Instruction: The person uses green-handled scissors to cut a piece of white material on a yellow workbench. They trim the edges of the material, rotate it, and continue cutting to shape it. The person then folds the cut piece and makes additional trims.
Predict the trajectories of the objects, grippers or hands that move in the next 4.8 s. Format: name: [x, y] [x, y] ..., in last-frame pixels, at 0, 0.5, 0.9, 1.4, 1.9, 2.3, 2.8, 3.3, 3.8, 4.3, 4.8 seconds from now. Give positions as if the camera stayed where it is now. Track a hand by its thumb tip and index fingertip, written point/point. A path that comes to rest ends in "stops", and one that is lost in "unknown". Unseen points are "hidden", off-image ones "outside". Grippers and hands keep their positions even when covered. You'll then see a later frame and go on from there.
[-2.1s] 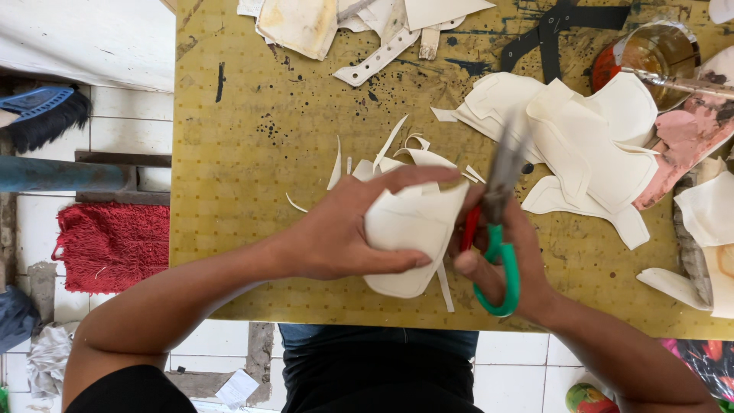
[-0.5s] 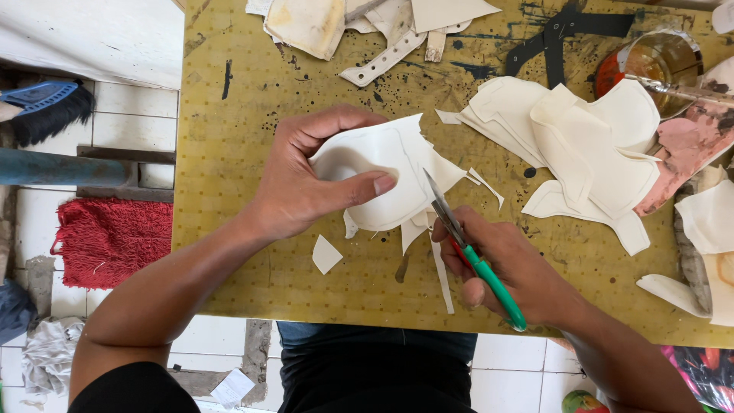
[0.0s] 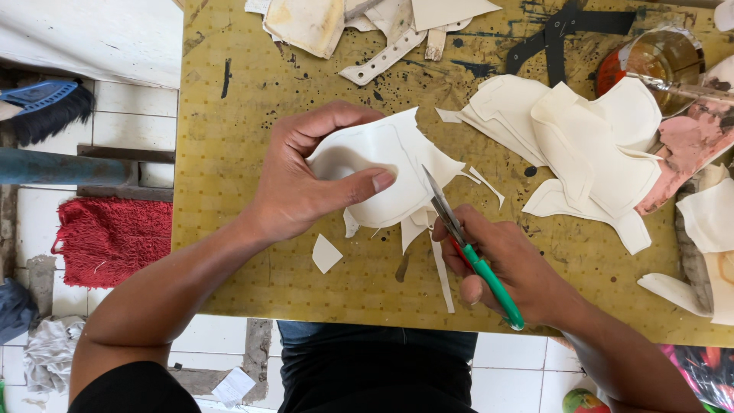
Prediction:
scissors with green and red handles: [460, 237] [459, 235] [458, 235] [458, 234] [458, 231] [459, 230] [495, 203] [483, 173] [482, 187] [479, 179] [479, 179]
squarish white stitched piece: [381, 169] [376, 164] [385, 174] [385, 175] [392, 183] [403, 194] [418, 175] [404, 146] [425, 197] [396, 116] [400, 128]
stack of white shoe panels: [571, 139] [571, 139] [571, 139] [571, 139] [571, 139] [571, 139] [571, 139] [571, 139] [571, 139] [571, 139] [552, 125]
left hand: [393, 178]/[387, 138] [388, 174]/[384, 127] [396, 182]/[398, 141] [397, 177]/[396, 138] [404, 187]/[406, 147] [414, 202]/[417, 162] [397, 167]/[407, 162] [378, 139]/[396, 112] [404, 169]/[448, 154] [353, 95]/[391, 65] [365, 101]/[399, 74]
right hand: [471, 292]/[439, 250] [466, 288]/[442, 250] [465, 286]/[441, 247] [462, 283]/[441, 246] [457, 282]/[445, 245] [457, 280]/[449, 244] [469, 238]/[483, 206] [491, 207]/[494, 166] [498, 214]/[491, 172] [617, 151]/[675, 89] [538, 156]/[552, 96]

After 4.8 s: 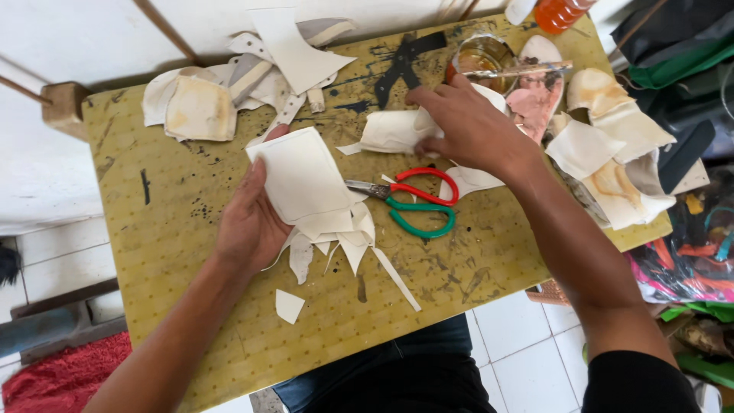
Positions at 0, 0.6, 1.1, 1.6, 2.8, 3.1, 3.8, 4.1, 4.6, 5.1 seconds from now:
squarish white stitched piece: [300, 176] [310, 177] [308, 177] [315, 202] [280, 195] [307, 207] [325, 241] [327, 247] [326, 210] [322, 215]
tapered white material piece: [583, 149] [583, 149] [583, 149] [574, 135] [303, 183] [311, 211] [320, 245] [324, 253] [323, 219] [322, 217]
left hand: [261, 166]/[284, 135] [270, 168]/[289, 136] [266, 171]/[281, 133] [287, 201]/[315, 170] [300, 222]/[326, 195] [322, 214]/[346, 224] [327, 238]/[318, 267] [333, 240]/[342, 262] [317, 202]/[339, 231] [318, 202]/[319, 239]
right hand: [419, 157]/[408, 111] [575, 174]/[581, 123] [573, 171]/[580, 142] [598, 124]/[592, 120] [322, 236]/[327, 235] [348, 221]/[347, 202] [339, 231]/[342, 219] [339, 234]/[336, 220] [346, 211]/[349, 187] [344, 210]/[346, 182]

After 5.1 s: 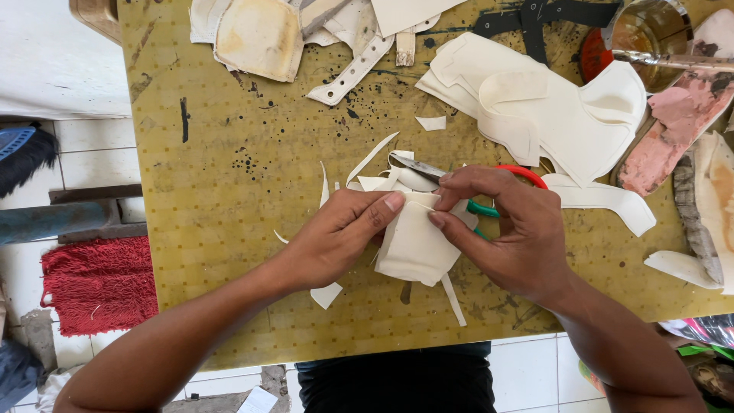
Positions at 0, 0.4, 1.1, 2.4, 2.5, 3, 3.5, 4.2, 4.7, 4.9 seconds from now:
squarish white stitched piece: [401, 218] [411, 219] [422, 206] [433, 214] [434, 214] [431, 213] [426, 220] [411, 196] stops
tapered white material piece: [419, 243] [422, 242] [422, 230] [432, 233] [434, 233] [433, 231] [428, 234] [419, 216] stops
left hand: [402, 204]/[390, 245] [419, 232]/[420, 250] [396, 206]/[416, 216] [406, 220]/[388, 256] [406, 219]/[375, 259] [404, 217]/[396, 242] [406, 220]/[410, 216] [401, 209]/[406, 194] [402, 216]/[413, 199] [401, 215]/[412, 199]
right hand: [432, 220]/[447, 188] [433, 221]/[446, 187] [442, 230]/[492, 136] [443, 218]/[470, 160] [448, 215]/[474, 160] [455, 205]/[471, 169] [449, 211]/[466, 172] [442, 218]/[465, 198] [453, 205]/[464, 199] [454, 204]/[467, 201]

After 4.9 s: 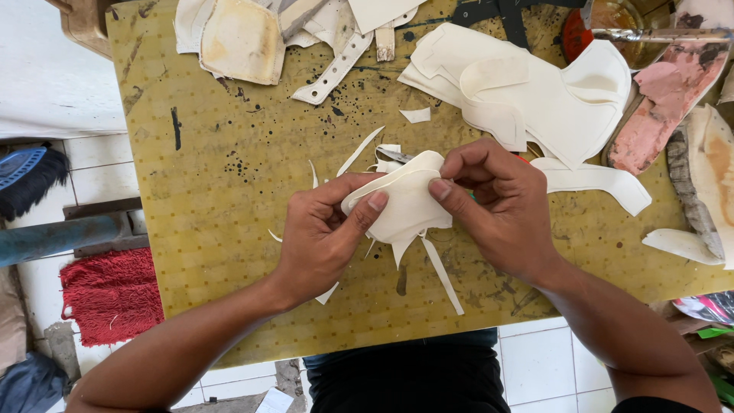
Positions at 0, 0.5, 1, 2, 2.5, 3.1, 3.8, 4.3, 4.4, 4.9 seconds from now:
squarish white stitched piece: [395, 186] [396, 188] [397, 189] [401, 191] [399, 193] [401, 205] [408, 205] [405, 196] [403, 198] [390, 207]
tapered white material piece: [405, 203] [409, 202] [409, 203] [409, 206] [410, 209] [410, 221] [415, 222] [413, 214] [413, 212] [401, 221]
left hand: [382, 205]/[395, 189] [366, 194]/[394, 189] [364, 193]/[393, 188] [386, 208]/[398, 192] [398, 221]/[395, 189] [397, 224]/[395, 202] [407, 232]/[408, 243] [405, 231]/[400, 234] [404, 226]/[397, 230] [401, 225]/[390, 230]
right hand: [435, 191]/[448, 187] [438, 187]/[449, 183] [437, 187]/[451, 184] [437, 183]/[461, 159] [439, 190]/[468, 160] [430, 207]/[460, 162] [423, 191]/[457, 150] [428, 188]/[463, 148] [426, 192]/[456, 154] [423, 213]/[440, 178]

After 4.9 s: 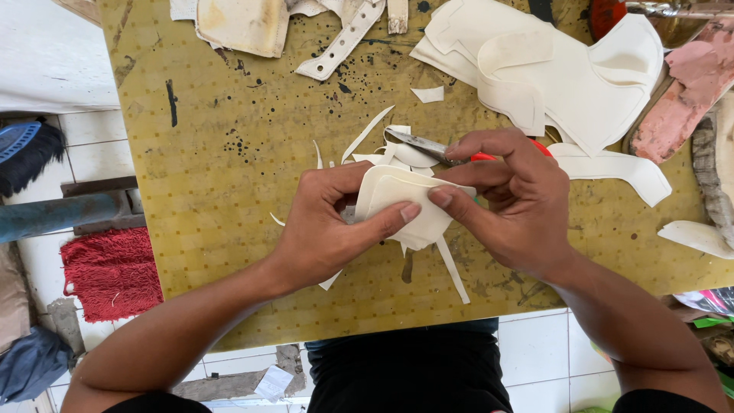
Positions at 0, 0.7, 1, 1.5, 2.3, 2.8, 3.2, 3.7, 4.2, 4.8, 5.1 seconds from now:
scissors with green and red handles: [454, 156] [454, 156] [464, 165] [641, 254] [546, 278] [544, 278] [545, 282] [547, 283] [550, 285] [542, 286] [552, 289]
squarish white stitched piece: [401, 193] [401, 208] [412, 240] [418, 252] [424, 274] [420, 277] [419, 276] [421, 275] [423, 275] stops
tapered white material piece: [413, 209] [408, 223] [416, 257] [421, 268] [431, 291] [425, 299] [426, 295] [427, 293] [429, 293] stops
left hand: [414, 213]/[402, 218] [386, 217]/[435, 187] [392, 245]/[449, 224] [394, 252]/[454, 241] [408, 269]/[426, 307] [408, 270]/[373, 302] [405, 270]/[401, 299] [407, 270]/[363, 299] [408, 272]/[361, 301] [411, 278]/[373, 308] [416, 285]/[463, 284]
right hand: [437, 200]/[456, 162] [452, 226]/[477, 152] [508, 213]/[511, 170] [592, 250]/[612, 232] [538, 306]/[558, 260] [550, 284]/[551, 258] [545, 287]/[556, 260] [546, 290]/[558, 264] [529, 301]/[561, 264] [545, 297]/[552, 266] [523, 306]/[561, 265]

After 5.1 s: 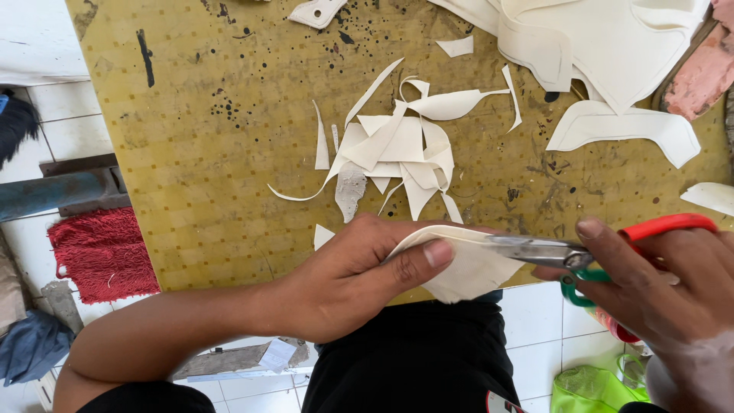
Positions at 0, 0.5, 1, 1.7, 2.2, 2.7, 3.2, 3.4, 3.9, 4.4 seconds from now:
scissors with green and red handles: [583, 257] [583, 259] [578, 259] [577, 259] [572, 263] [571, 264] stops
left hand: [447, 257]/[494, 254] [445, 252]/[455, 277] [444, 254]/[396, 288] [450, 250]/[487, 249] [451, 255]/[451, 284] [450, 260]/[443, 287] [450, 257]/[462, 281] [451, 256]/[432, 289] [444, 253]/[409, 287] [448, 260]/[474, 270]
right hand: [545, 276]/[591, 231] [559, 277]/[591, 236] [574, 275]/[583, 236] [550, 282]/[582, 238] [566, 282]/[573, 241] [561, 278]/[573, 243] [561, 284]/[573, 241] [566, 281]/[572, 239] [550, 286]/[574, 239] [553, 293]/[569, 240]

